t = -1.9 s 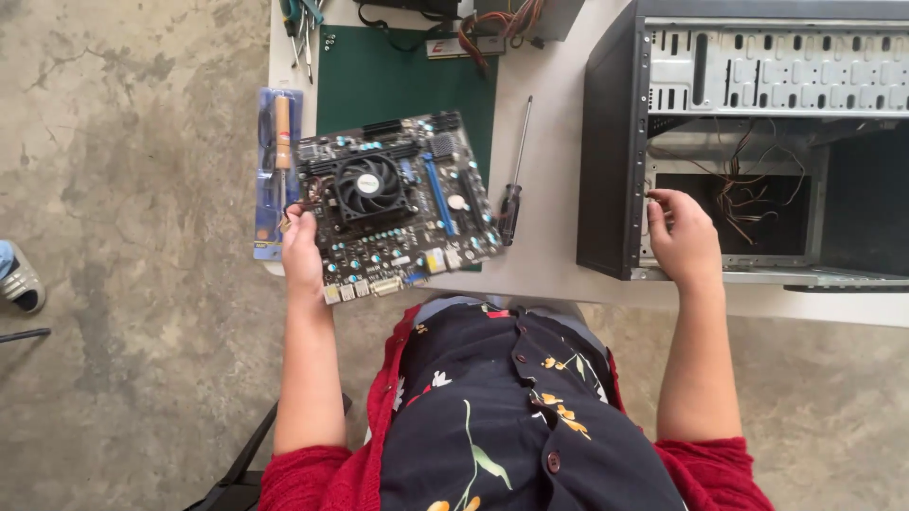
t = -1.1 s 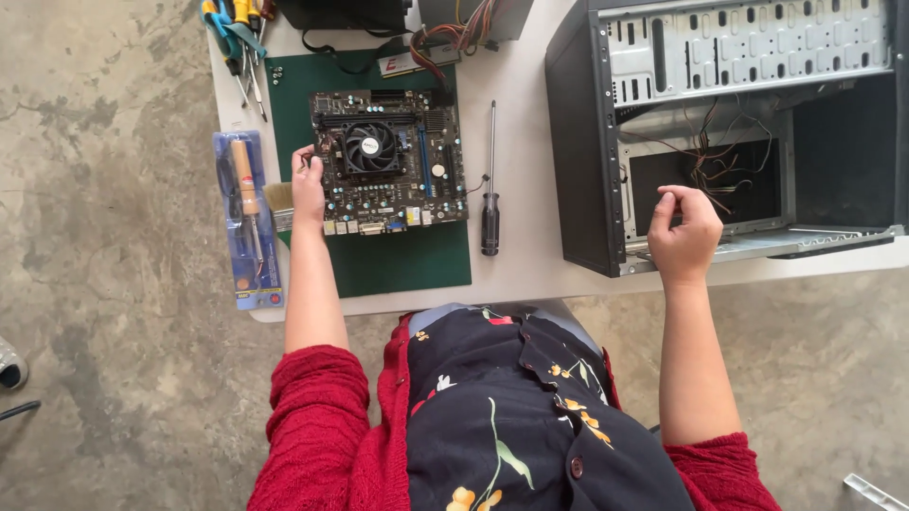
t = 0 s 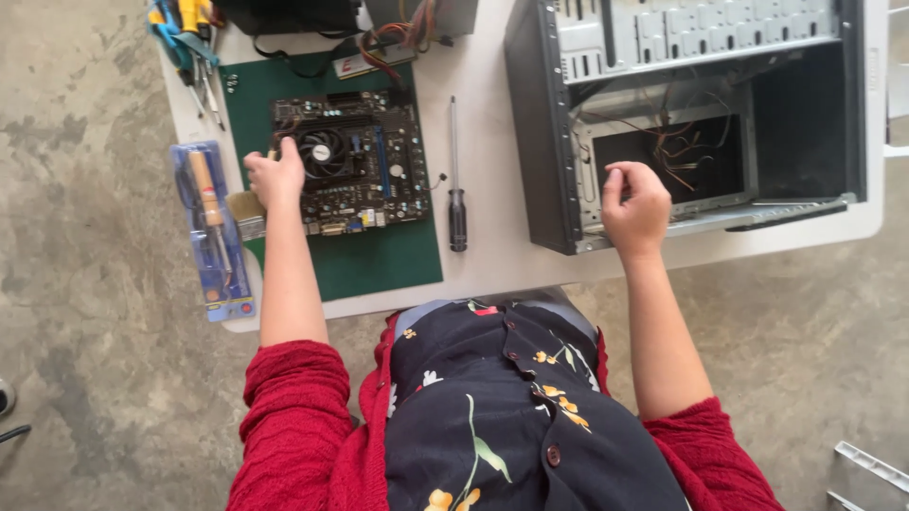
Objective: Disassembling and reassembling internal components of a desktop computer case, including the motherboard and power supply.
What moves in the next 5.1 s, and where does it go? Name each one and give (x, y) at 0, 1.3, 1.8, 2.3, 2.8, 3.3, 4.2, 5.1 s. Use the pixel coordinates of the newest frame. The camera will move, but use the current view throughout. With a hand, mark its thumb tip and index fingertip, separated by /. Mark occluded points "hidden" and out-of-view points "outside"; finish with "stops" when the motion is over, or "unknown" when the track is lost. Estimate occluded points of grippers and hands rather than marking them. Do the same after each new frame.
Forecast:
motherboard with CPU fan: (349, 165) (421, 159) stops
long screwdriver with clear dark handle: (456, 182) (495, 143) outside outside outside outside outside outside
left hand: (287, 139)/(255, 155) (545, 222)/(526, 200) (772, 212)/(748, 160) (754, 210)/(736, 211) (802, 76)/(812, 70) (798, 77)/(817, 74) (809, 86)/(828, 67) outside
right hand: (618, 170)/(607, 169) (740, 212)/(741, 194) outside outside outside outside outside outside

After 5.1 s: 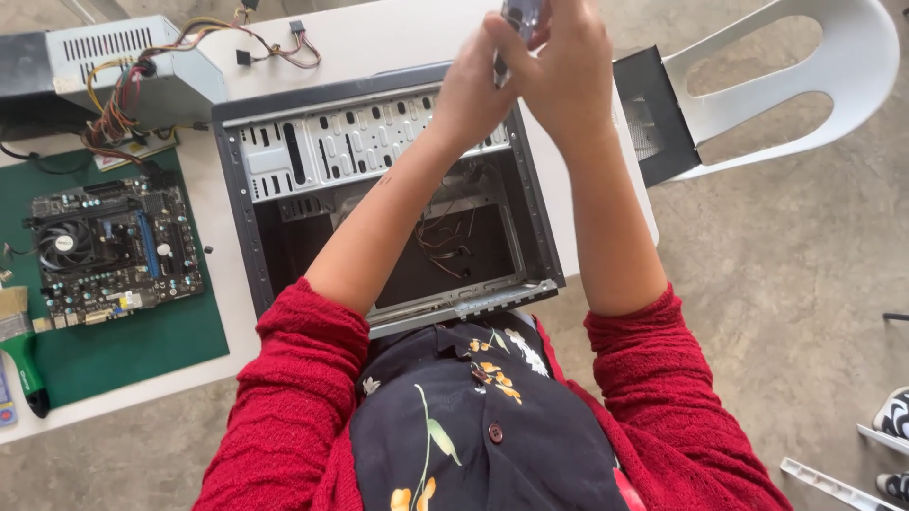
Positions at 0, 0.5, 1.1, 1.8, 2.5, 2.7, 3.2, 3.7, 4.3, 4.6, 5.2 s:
long screwdriver with clear dark handle: (511, 40) (514, 48) (515, 42) (517, 64) (503, 76) (507, 69) (480, 58) (531, 74) (570, 93) (587, 94) (523, 163)
left hand: (520, 63)/(515, 25) (543, 65)/(521, 20) (539, 66)/(518, 13) (518, 94)/(524, 39) (517, 97)/(512, 47) (535, 89)/(517, 17) (522, 79)/(508, 25) (504, 116)/(505, 82) (472, 134)/(477, 147) (464, 142)/(491, 136) (452, 139)/(443, 129)
right hand: (487, 27)/outside (487, 56)/(512, 5) (477, 51)/(521, 7) (504, 63)/(540, 17) (512, 70)/(512, 29) (471, 76)/(507, 10) (465, 79)/(500, 7) (512, 63)/(543, 14) (566, 63)/(605, 26) (588, 68)/(626, 36) (559, 129)/(589, 122)

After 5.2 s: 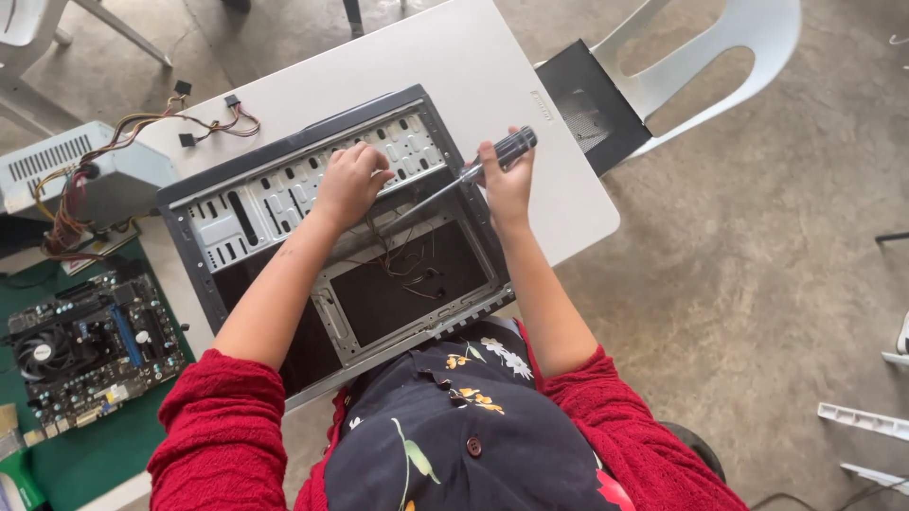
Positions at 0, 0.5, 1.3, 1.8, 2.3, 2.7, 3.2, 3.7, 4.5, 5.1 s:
long screwdriver with clear dark handle: (462, 180) (443, 204) (457, 205) (472, 197) (488, 193) (467, 188) (460, 184) (466, 192) (470, 200) (467, 200)
left hand: (394, 172)/(382, 165) (317, 303)/(313, 310) (60, 404)/(56, 394) outside outside outside (382, 296)/(373, 279) (427, 208)/(406, 212) (443, 197)/(417, 182) (435, 195)/(413, 186)
right hand: (485, 142)/(514, 128) (453, 171)/(479, 147) (470, 167)/(493, 154) (485, 160)/(507, 152) (509, 152)/(509, 163) (480, 154)/(501, 146) (485, 152)/(499, 142) (483, 158)/(489, 147) (466, 175)/(469, 165) (460, 174)/(464, 164)

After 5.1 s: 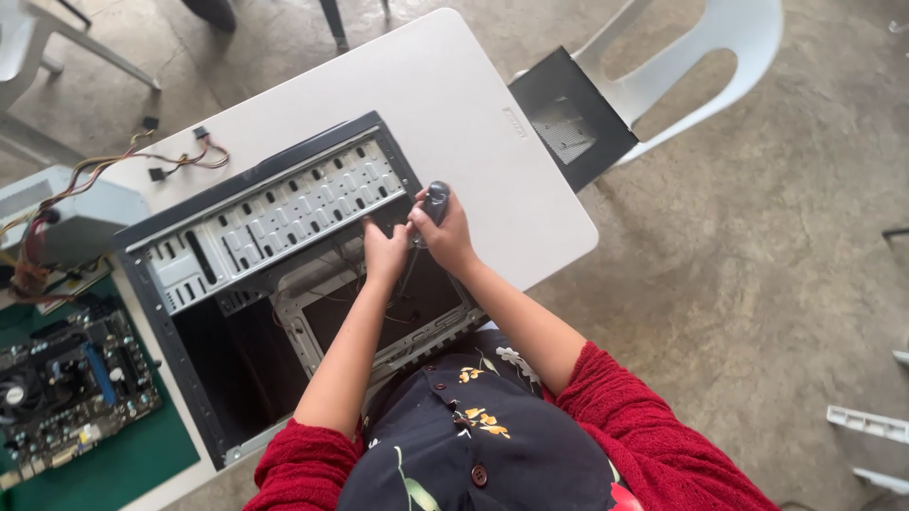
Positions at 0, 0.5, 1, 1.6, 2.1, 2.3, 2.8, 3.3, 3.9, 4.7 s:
hard drive with green circuit board: (389, 220) (380, 240) (361, 311) (26, 501) outside outside (81, 320) outside outside outside
left hand: (398, 224)/(378, 215) (397, 264)/(379, 244) (349, 356)/(332, 322) outside outside outside (59, 362)/(40, 345) outside outside (138, 368)/(134, 352)
right hand: (414, 209)/(417, 199) (415, 208)/(418, 199) (418, 209)/(424, 196) (435, 201)/(439, 188) (443, 194)/(450, 179) (449, 197)/(460, 180) (438, 202)/(447, 190) (445, 199)/(452, 186) (442, 200)/(447, 189) (444, 191)/(452, 181)

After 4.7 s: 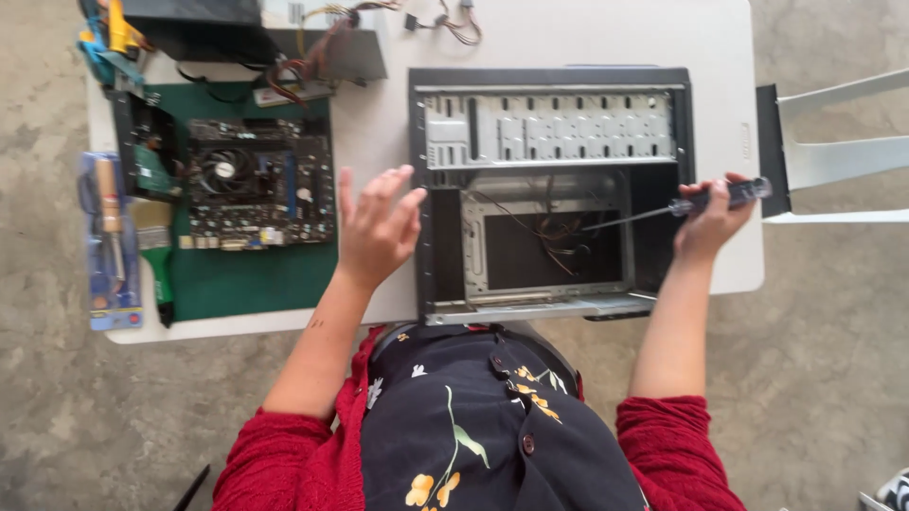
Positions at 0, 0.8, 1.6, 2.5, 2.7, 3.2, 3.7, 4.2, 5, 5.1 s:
long screwdriver with clear dark handle: (676, 209) (673, 213) (679, 212) (668, 205) (658, 207) (750, 207) outside outside outside outside
black computer case: (547, 194) (547, 194) (537, 196) (551, 160) (579, 135) (702, 138) (740, 157) (757, 149) (812, 200) (808, 205)
left hand: (413, 208)/(420, 193) (512, 306)/(491, 292) (429, 307)/(385, 287) (534, 263)/(554, 225) (715, 293)/(742, 257) (812, 364)/(836, 353) (561, 294)/(539, 248) (544, 286)/(540, 242) (611, 260)/(576, 223) (611, 257)/(574, 219)
right hand: (720, 182)/(733, 176) (747, 178)/(729, 177) (748, 174)/(735, 171) (724, 175)/(712, 173) (700, 175)/(685, 173) (784, 198)/(765, 194) outside outside outside outside

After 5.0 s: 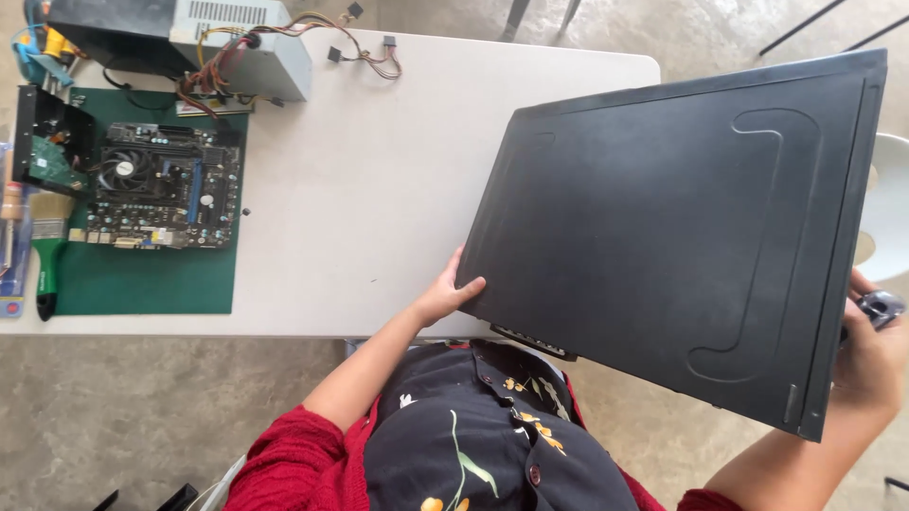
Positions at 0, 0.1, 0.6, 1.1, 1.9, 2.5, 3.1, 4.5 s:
long screwdriver with clear dark handle: (866, 312) (861, 316) (620, 331) (594, 273) (475, 383) (410, 385) (310, 246) (281, 249)
black computer case: (675, 234) (673, 239) (550, 180) (490, 163) (498, 165) stops
paintbrush with green handle: (48, 250) (48, 250) (48, 250) (48, 250) (48, 250) (48, 250) (48, 250) (574, 101)
left hand: (480, 278)/(465, 243) (481, 275)/(463, 239) (413, 232)/(378, 199) (382, 222)/(338, 190) (404, 303)/(431, 310) (402, 296)/(414, 292) (97, 275)/(74, 264) (376, 228)/(347, 192)
right hand: (842, 295)/(847, 266) (830, 300)/(834, 281) (673, 230)/(677, 230) (602, 195)/(609, 199) (536, 463)/(517, 413) (390, 434)/(413, 396) (299, 289)/(319, 271) (525, 78)/(525, 69)

